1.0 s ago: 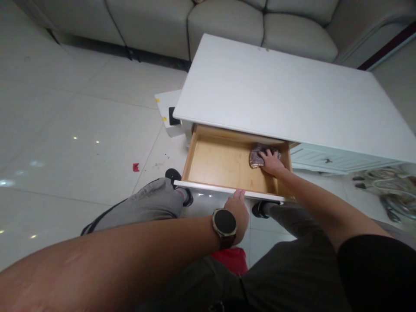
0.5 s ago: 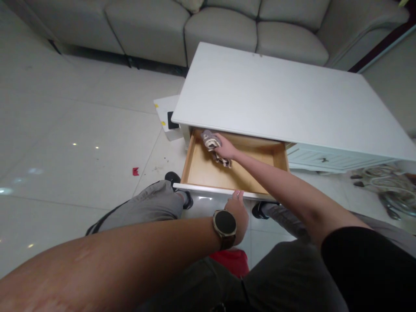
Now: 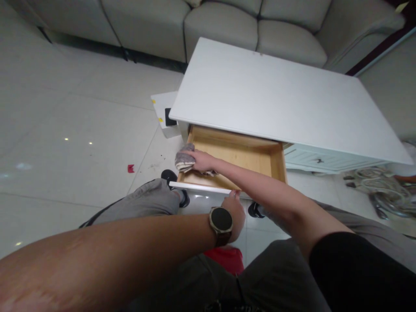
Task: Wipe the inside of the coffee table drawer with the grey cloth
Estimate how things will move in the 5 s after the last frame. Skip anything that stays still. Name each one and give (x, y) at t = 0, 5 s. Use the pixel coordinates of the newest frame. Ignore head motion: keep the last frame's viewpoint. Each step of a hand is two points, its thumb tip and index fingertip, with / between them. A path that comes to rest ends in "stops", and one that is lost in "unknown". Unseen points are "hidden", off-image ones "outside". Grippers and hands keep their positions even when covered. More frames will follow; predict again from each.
grey patterned cloth: (187, 159) (340, 123)
left hand: (237, 212)/(236, 208) (224, 187)/(228, 186)
right hand: (189, 168)/(179, 153) (345, 118)/(341, 114)

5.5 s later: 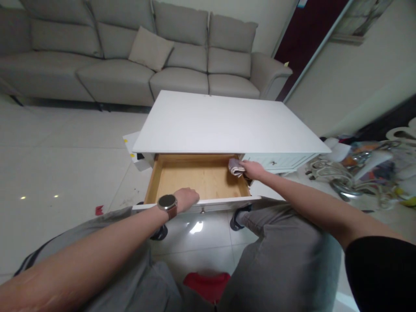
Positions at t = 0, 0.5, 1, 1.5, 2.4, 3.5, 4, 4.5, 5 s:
grey patterned cloth: (238, 168) (233, 169) (236, 185) (238, 193) (175, 201) (244, 152) (242, 144) (240, 138) (239, 133)
left hand: (192, 199)/(193, 203) (192, 199)/(193, 204) (192, 203)/(195, 207) (187, 209)/(194, 207) (156, 179)/(157, 181) (185, 200)/(188, 197) (180, 209)/(190, 207) (183, 207)/(190, 207) (184, 189)/(190, 189)
right hand: (245, 172)/(240, 167) (232, 167)/(230, 168) (235, 186)/(233, 185) (245, 191)/(237, 192) (166, 205)/(159, 205) (251, 148)/(249, 144) unknown

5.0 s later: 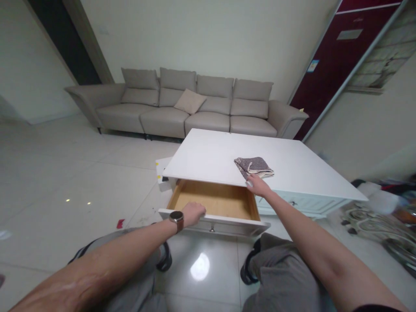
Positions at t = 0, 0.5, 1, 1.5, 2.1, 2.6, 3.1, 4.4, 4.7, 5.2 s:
wooden drawer with white front: (214, 206) (217, 193) (215, 190) stops
left hand: (197, 216)/(202, 217) (201, 195)/(203, 175) (204, 186)/(205, 174) (201, 181)/(210, 172) (201, 182)/(210, 172) (203, 184)/(211, 172) (203, 184)/(210, 172) (203, 184)/(210, 172) (203, 183)/(209, 173) (214, 203)/(219, 195)
right hand: (248, 185)/(247, 182) (247, 204)/(242, 182) (246, 190)/(240, 182) (248, 192)/(242, 184) (247, 192)/(241, 184) (246, 192)/(241, 183) (247, 192)/(242, 184) (246, 192)/(242, 183) stops

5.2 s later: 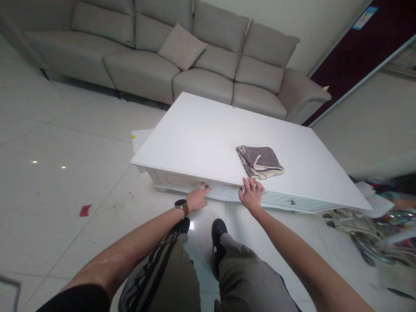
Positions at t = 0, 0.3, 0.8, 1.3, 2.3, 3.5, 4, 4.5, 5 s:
grey patterned cloth: (260, 161) (260, 161) (260, 161) (260, 161) (262, 172) (244, 206) (221, 205) (215, 209) (214, 203)
wooden drawer with white front: (204, 186) (205, 188) (204, 188) (205, 191) (205, 205) (203, 226) (201, 244) stops
left hand: (205, 200)/(212, 190) (205, 202)/(210, 190) (206, 205)/(210, 193) (181, 190)/(186, 184) (165, 211)/(169, 210) (163, 254)/(166, 247) (205, 207)/(209, 184) (204, 188)/(210, 182) (208, 185)/(207, 173)
right hand: (242, 188)/(242, 179) (241, 189)/(242, 178) (240, 190)/(243, 178) (246, 180)/(248, 174) (261, 182)/(252, 175) (262, 202)/(247, 187) (247, 211)/(243, 197) (233, 205)/(230, 190) (230, 192)/(231, 181)

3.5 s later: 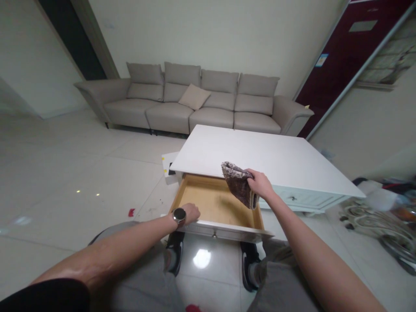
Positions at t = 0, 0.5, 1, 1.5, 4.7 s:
grey patterned cloth: (239, 184) (224, 178) (220, 180) (221, 180) (245, 189)
left hand: (191, 226)/(193, 222) (215, 179)/(217, 172) (214, 169)/(217, 170) (216, 170)/(216, 167) (254, 193)/(254, 190)
right hand: (250, 180)/(241, 173) (238, 181)/(237, 175) (230, 178)/(230, 174) (229, 172)/(230, 170) (255, 205)/(254, 202)

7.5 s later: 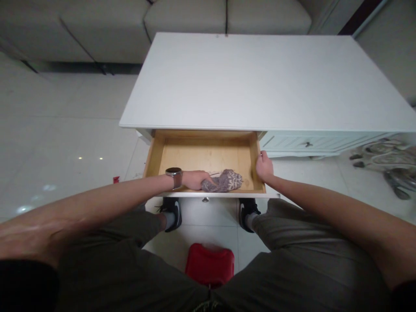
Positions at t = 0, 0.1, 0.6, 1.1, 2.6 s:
grey patterned cloth: (223, 181) (206, 181) (179, 146) (188, 159) (239, 154)
left hand: (207, 192)/(216, 194) (191, 192)/(195, 195) (171, 157)/(177, 139) (193, 180)/(193, 154) (246, 158)/(247, 144)

